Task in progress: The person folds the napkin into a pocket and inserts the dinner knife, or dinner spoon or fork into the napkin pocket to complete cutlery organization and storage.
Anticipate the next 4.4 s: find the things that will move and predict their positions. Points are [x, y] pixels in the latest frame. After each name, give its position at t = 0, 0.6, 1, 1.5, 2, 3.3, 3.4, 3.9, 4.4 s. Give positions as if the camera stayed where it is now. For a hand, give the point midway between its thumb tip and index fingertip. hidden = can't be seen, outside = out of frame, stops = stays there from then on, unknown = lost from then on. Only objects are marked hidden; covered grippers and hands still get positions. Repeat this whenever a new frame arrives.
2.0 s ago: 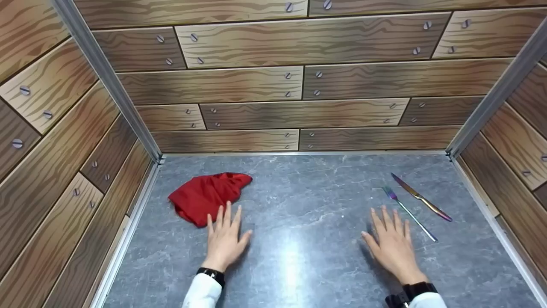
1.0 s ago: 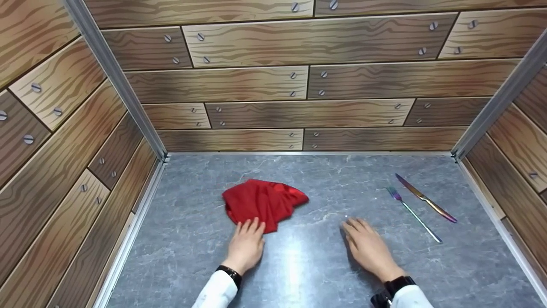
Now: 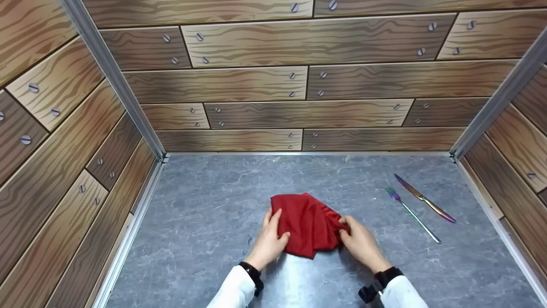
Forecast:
red cloth napkin: [306, 224] [310, 233] [309, 231] [308, 244] [307, 243] [291, 224] [290, 224] [305, 224] [307, 223]
left hand: [292, 222] [318, 218] [308, 230] [308, 216] [311, 213] [248, 172] [241, 171] [232, 178] [236, 184]
right hand: [346, 228] [336, 219] [343, 205] [336, 206] [339, 205] [362, 221] [366, 216] [384, 192] [389, 184]

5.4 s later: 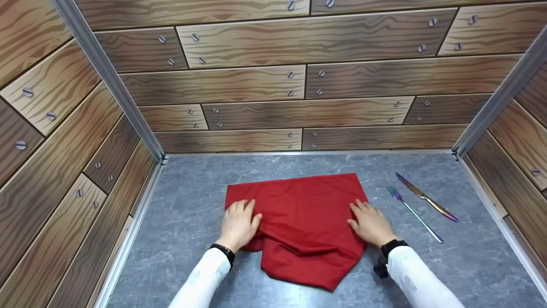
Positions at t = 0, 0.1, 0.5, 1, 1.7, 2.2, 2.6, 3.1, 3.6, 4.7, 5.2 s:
red cloth napkin: [301, 226] [303, 224] [305, 219] [304, 217] [305, 217] [308, 215] [307, 220] [307, 220] [303, 210] [302, 229] [301, 236]
left hand: [265, 210] [270, 213] [270, 219] [268, 227] [266, 236] [249, 228] [267, 239] [290, 262] [269, 235] [263, 289] [268, 253]
right hand: [356, 214] [358, 213] [359, 207] [358, 214] [344, 259] [363, 228] [355, 227] [331, 258] [350, 236] [378, 261] [362, 251]

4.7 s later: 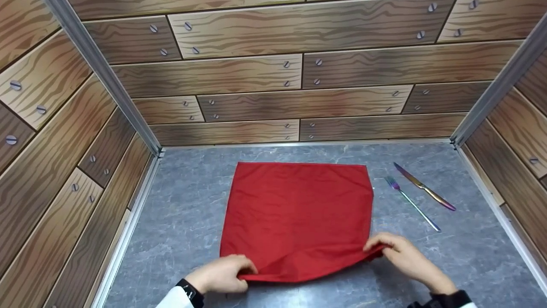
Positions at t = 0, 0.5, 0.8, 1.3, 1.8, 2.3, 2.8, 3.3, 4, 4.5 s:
left hand: [261, 279] [266, 244] [268, 240] [268, 239] unknown
right hand: [375, 250] [359, 241] [355, 230] [369, 214] [378, 213] [365, 246] [369, 256] [373, 261] [372, 254] [374, 199]

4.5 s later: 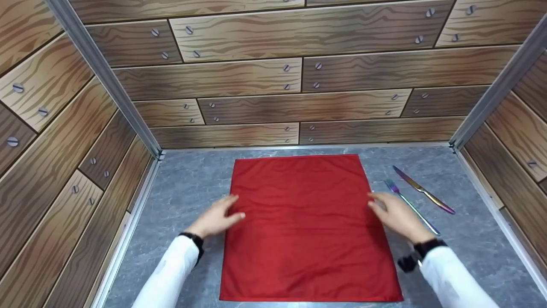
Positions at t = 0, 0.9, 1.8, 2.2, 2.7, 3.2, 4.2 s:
left hand: [250, 208] [246, 181] [255, 194] [255, 194] [259, 184] [251, 178] [251, 166]
right hand: [373, 202] [367, 176] [362, 187] [358, 186] [354, 182] [360, 174] [360, 167]

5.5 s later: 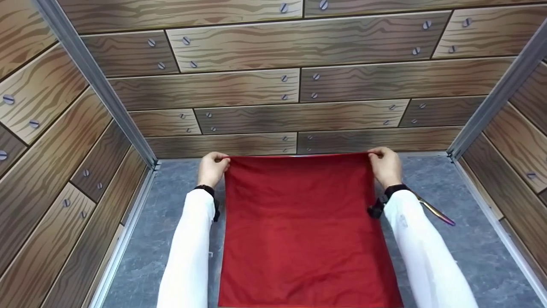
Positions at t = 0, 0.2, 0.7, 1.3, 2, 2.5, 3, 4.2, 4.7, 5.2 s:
red cloth napkin: [303, 231] [305, 222] [303, 212] [305, 227] [307, 233] stops
left hand: [239, 163] [238, 159] [235, 156] [235, 199] [237, 247] [239, 264] [240, 271] [236, 272] [236, 272] [283, 230]
right hand: [375, 157] [376, 153] [377, 155] [384, 190] [394, 235] [391, 257] [391, 263] [393, 268] [395, 274] [345, 229]

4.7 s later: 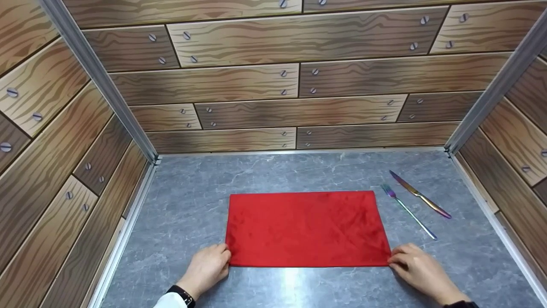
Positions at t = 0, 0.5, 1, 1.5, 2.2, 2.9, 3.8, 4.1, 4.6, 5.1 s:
left hand: [236, 263] [282, 223] [301, 209] [293, 208] [259, 204] stops
right hand: [392, 265] [343, 222] [311, 207] [310, 210] [309, 208] [355, 197] [358, 197] stops

